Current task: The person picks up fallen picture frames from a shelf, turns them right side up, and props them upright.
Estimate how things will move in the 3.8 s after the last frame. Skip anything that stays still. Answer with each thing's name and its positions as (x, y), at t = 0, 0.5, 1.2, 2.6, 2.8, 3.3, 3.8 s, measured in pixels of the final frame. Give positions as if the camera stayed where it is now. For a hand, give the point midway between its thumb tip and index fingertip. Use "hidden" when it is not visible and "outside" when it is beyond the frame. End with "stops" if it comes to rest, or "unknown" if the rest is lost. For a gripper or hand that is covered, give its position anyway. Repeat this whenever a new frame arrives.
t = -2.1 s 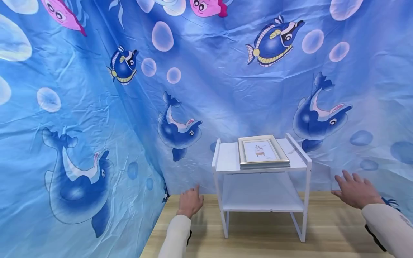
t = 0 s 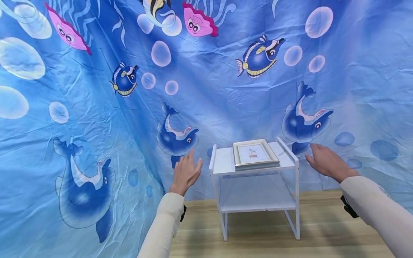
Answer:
left hand: (193, 154) (202, 143) (216, 140) (237, 144) (238, 145) (238, 146) (238, 151)
right hand: (308, 151) (303, 144) (286, 138) (267, 142) (266, 143) (263, 144) (263, 146)

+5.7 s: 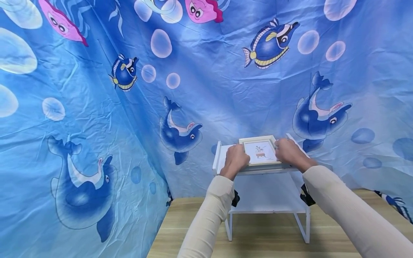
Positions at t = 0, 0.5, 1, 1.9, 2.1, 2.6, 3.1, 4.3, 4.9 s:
gold picture frame with plant print: (261, 151) (260, 148) (261, 146) (262, 149) (262, 149) (262, 147) (261, 147) (261, 143) (261, 139)
left hand: (242, 157) (241, 150) (239, 145) (239, 146) (239, 146) (240, 147) (242, 150) (239, 144) (237, 140)
right hand: (273, 150) (275, 142) (277, 140) (277, 142) (278, 142) (278, 139) (278, 138) (278, 135) (279, 132)

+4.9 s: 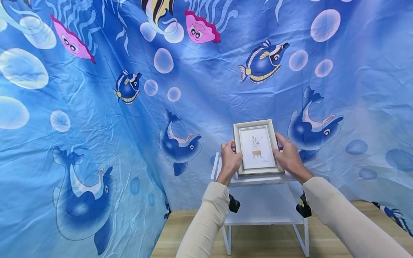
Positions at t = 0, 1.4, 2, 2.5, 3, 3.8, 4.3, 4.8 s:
gold picture frame with plant print: (257, 148) (257, 142) (257, 141) stops
right hand: (274, 141) (274, 137) (275, 137) (275, 138) (276, 137) (244, 118) (231, 121) (231, 123)

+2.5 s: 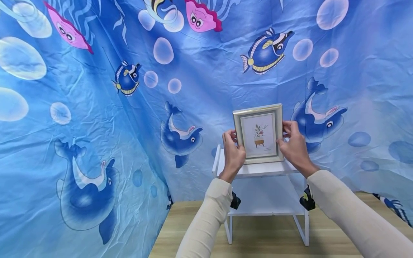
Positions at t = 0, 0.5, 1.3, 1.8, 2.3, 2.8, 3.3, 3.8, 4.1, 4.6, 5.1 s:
left hand: (235, 139) (236, 138) (235, 137) (236, 135) (233, 134) (237, 145) (238, 147) (239, 149) (241, 149) (242, 146) (243, 145)
right hand: (278, 131) (278, 131) (246, 111) (233, 114) (233, 116) (234, 115) (235, 115) (237, 116) stops

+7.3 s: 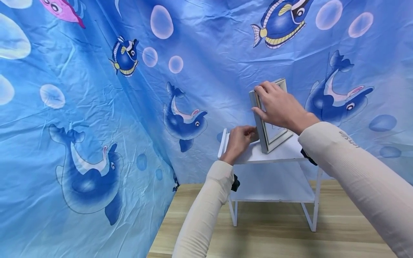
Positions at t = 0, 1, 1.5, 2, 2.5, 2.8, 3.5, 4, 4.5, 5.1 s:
left hand: (252, 131) (251, 131) (250, 131) (250, 132) (248, 133) (248, 133) (250, 133) (250, 133) (248, 130) (241, 110)
right hand: (252, 100) (252, 100) (252, 101) (253, 102) (252, 102) (252, 103) (251, 103) (251, 104) (249, 102) (272, 82)

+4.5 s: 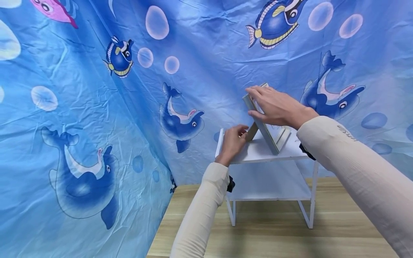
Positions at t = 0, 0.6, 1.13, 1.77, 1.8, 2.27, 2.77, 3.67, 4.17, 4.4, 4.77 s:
left hand: (245, 130) (237, 110) (246, 88) (255, 87) (255, 87) (257, 95) (255, 94) (253, 94) stops
right hand: (245, 102) (268, 82) (288, 112) (284, 119) (284, 119) (283, 124) (284, 123) (286, 127) stops

